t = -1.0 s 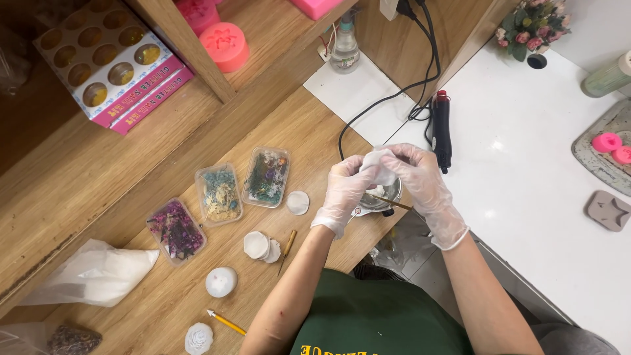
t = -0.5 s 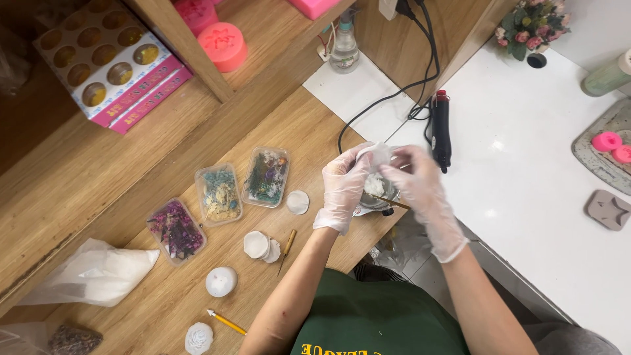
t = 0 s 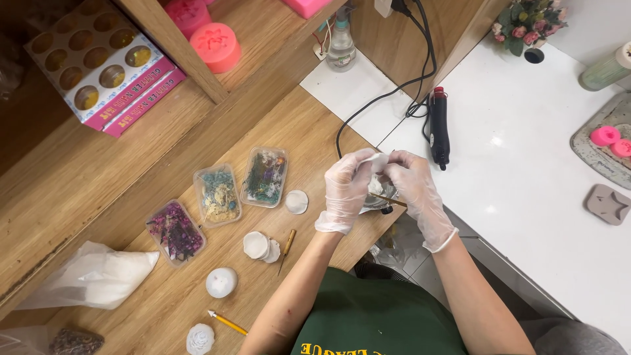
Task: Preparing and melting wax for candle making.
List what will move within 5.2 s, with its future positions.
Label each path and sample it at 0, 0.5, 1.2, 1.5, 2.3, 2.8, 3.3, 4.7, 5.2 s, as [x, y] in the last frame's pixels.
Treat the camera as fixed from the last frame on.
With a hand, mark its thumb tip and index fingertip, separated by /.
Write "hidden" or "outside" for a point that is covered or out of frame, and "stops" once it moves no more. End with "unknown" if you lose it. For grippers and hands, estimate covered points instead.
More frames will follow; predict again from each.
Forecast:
white wax petal piece: [376, 162] [360, 158] [353, 153] [328, 171] [206, 342] outside outside [247, 261] [230, 260]
thin white wax disc: [271, 251] [271, 251] [271, 251] [271, 251] [271, 251] [271, 251] [231, 282] [193, 325] [160, 326]
left hand: [369, 162]/[371, 154] [362, 158]/[361, 150] [353, 156]/[354, 146] [317, 166]/[334, 161] [195, 345]/[203, 326] outside outside [251, 256]/[251, 239] [239, 257]/[230, 246]
right hand: [384, 167]/[379, 166] [374, 175]/[369, 163] [378, 175]/[383, 173] [374, 183]/[378, 181] [199, 283]/[192, 267] [266, 259]/[274, 237] [260, 250]/[271, 243] [263, 264]/[266, 243] [238, 266]/[250, 243]

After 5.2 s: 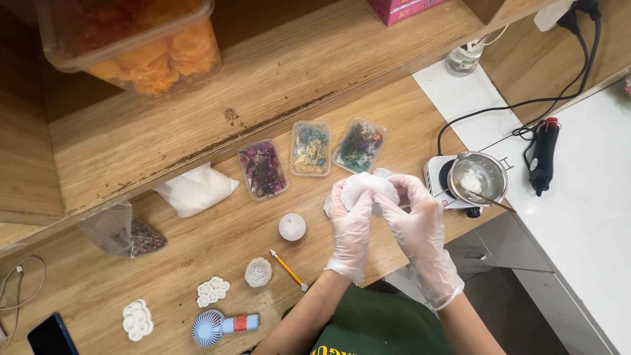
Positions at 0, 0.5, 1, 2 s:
white wax petal piece: [363, 190] [368, 192] [369, 195] [376, 197]
thin white wax disc: [381, 192] [391, 193] [388, 200] [394, 202]
left hand: [370, 191]/[361, 180] [370, 195]/[359, 180] [366, 192]/[357, 189] [379, 198]/[378, 188]
right hand: [377, 194]/[388, 180] [384, 193]/[397, 183] [384, 201]/[390, 191] [388, 198]/[388, 193]

